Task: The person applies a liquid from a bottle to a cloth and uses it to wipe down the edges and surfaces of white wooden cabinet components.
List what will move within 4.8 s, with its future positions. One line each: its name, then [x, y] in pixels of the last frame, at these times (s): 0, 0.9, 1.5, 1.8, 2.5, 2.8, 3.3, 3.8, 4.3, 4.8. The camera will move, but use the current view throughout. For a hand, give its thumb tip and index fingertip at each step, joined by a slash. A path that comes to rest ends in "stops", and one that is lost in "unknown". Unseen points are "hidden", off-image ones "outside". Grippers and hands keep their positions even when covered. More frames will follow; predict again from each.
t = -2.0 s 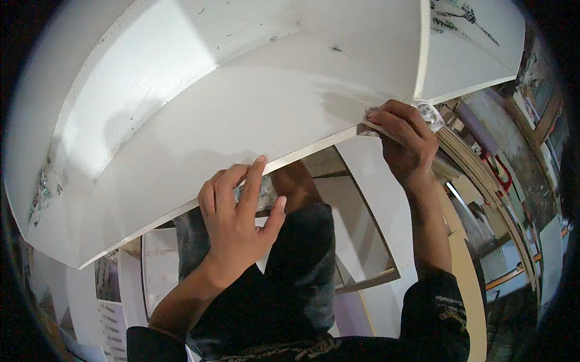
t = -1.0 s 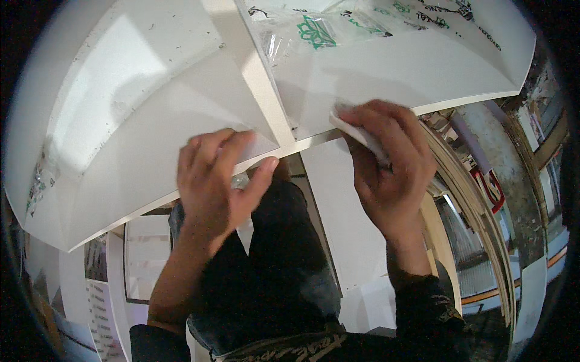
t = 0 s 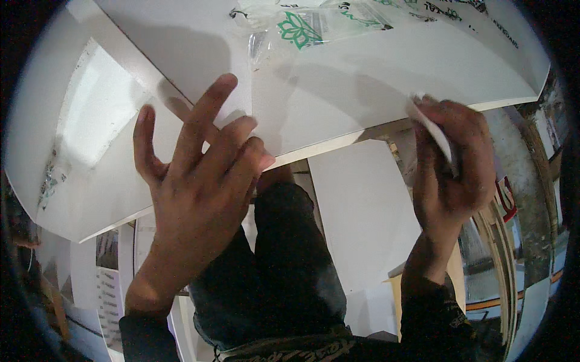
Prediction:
white wiping cloth: [435, 136] [487, 74] [448, 69] [498, 127] [510, 106] [513, 99] [483, 98] [531, 114] [525, 103] [527, 100]
left hand: [256, 162]/[254, 151] [253, 159]/[256, 160] [391, 124]/[401, 93] [424, 129]/[437, 89] [420, 87]/[412, 66] [416, 79]/[413, 64] [404, 82]/[399, 69] [398, 84]/[384, 72] [399, 100]/[383, 85] [399, 100]/[383, 87]
right hand: [428, 127]/[429, 111] [478, 58]/[481, 55] [442, 62]/[451, 50] [496, 153]/[503, 135] [475, 126]/[483, 115] [509, 106]/[517, 90] [482, 131]/[488, 100] [526, 117]/[531, 106] [519, 103]/[526, 93] [523, 92]/[525, 91]

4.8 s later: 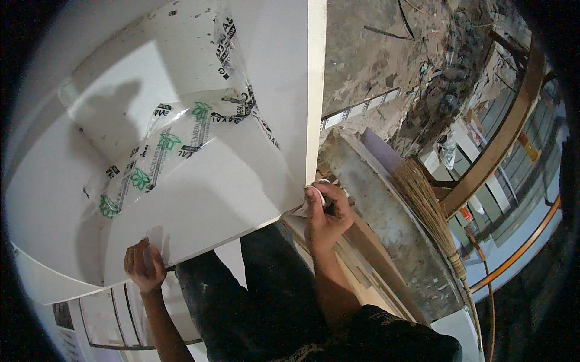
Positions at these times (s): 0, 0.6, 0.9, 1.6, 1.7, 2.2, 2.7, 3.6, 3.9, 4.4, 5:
white wiping cloth: [317, 196] [330, 166] [317, 169] [318, 119] [306, 38] [317, 43] [314, 66] [314, 75] [316, 11] [319, 90] outside
left hand: [153, 250]/[146, 242] [150, 249]/[142, 240] [154, 246]/[144, 233] outside outside outside outside outside outside outside outside
right hand: [310, 189]/[316, 185] [308, 183]/[312, 176] [304, 175]/[312, 168] [298, 104]/[307, 108] [289, 35]/[302, 43] [293, 29]/[301, 40] [301, 75]/[305, 77] [300, 82]/[311, 92] outside/[301, 18] [300, 77]/[306, 82] outside

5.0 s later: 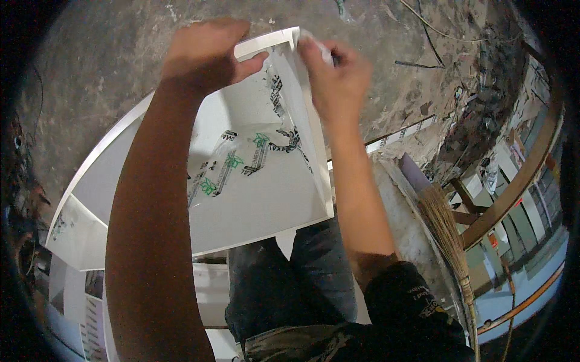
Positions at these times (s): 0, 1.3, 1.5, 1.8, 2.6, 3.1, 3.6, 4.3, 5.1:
white wiping cloth: [321, 50] [314, 62] [310, 50] [320, 75] [322, 70] [331, 167] [330, 178] [293, 82] [291, 72]
left hand: [260, 57]/[239, 40] [254, 65]/[234, 47] [254, 65]/[234, 47] [251, 69]/[233, 49] [243, 70]/[226, 44] [237, 65]/[223, 46] [222, 66]/[213, 50] [226, 57]/[216, 39] [227, 63]/[221, 42]
right hand: [306, 50]/[311, 59] [300, 55]/[305, 67] [298, 49]/[304, 63] [306, 72]/[311, 82] [307, 95]/[315, 99] [321, 183]/[327, 184] [311, 202]/[321, 193] [283, 86]/[289, 78] [281, 70]/[290, 60]

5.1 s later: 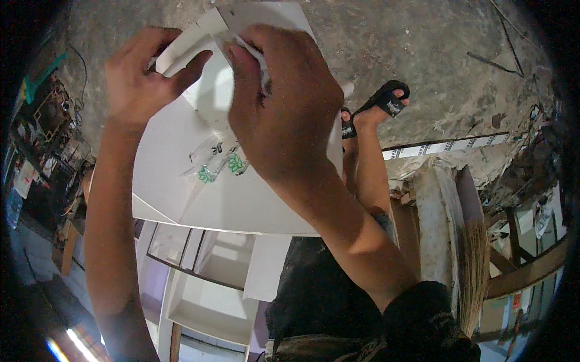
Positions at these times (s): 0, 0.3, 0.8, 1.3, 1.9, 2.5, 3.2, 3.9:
white wiping cloth: [259, 65] [286, 115] [292, 129] [268, 74] [320, 95] [268, 64] [310, 83] [326, 91]
left hand: [198, 58]/[181, 38] [199, 60]/[183, 41] [203, 60]/[185, 41] [201, 54]/[185, 36] [203, 63]/[187, 41] [208, 61]/[193, 39] [210, 62]/[193, 44] [206, 65]/[190, 46]
right hand: [245, 64]/[252, 48] [261, 96]/[269, 80] [273, 111]/[283, 99] [262, 80]/[269, 68] [267, 102]/[278, 88] [249, 63]/[266, 50] [258, 72]/[270, 58] [272, 104]/[278, 87]

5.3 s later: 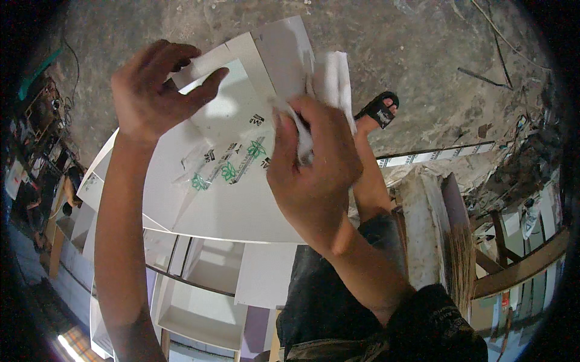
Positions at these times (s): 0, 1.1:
white wiping cloth: [326, 95] [348, 166]
left hand: [215, 69]/[197, 54] [210, 55]/[191, 37]
right hand: [278, 111]/[290, 91] [322, 198]/[326, 191]

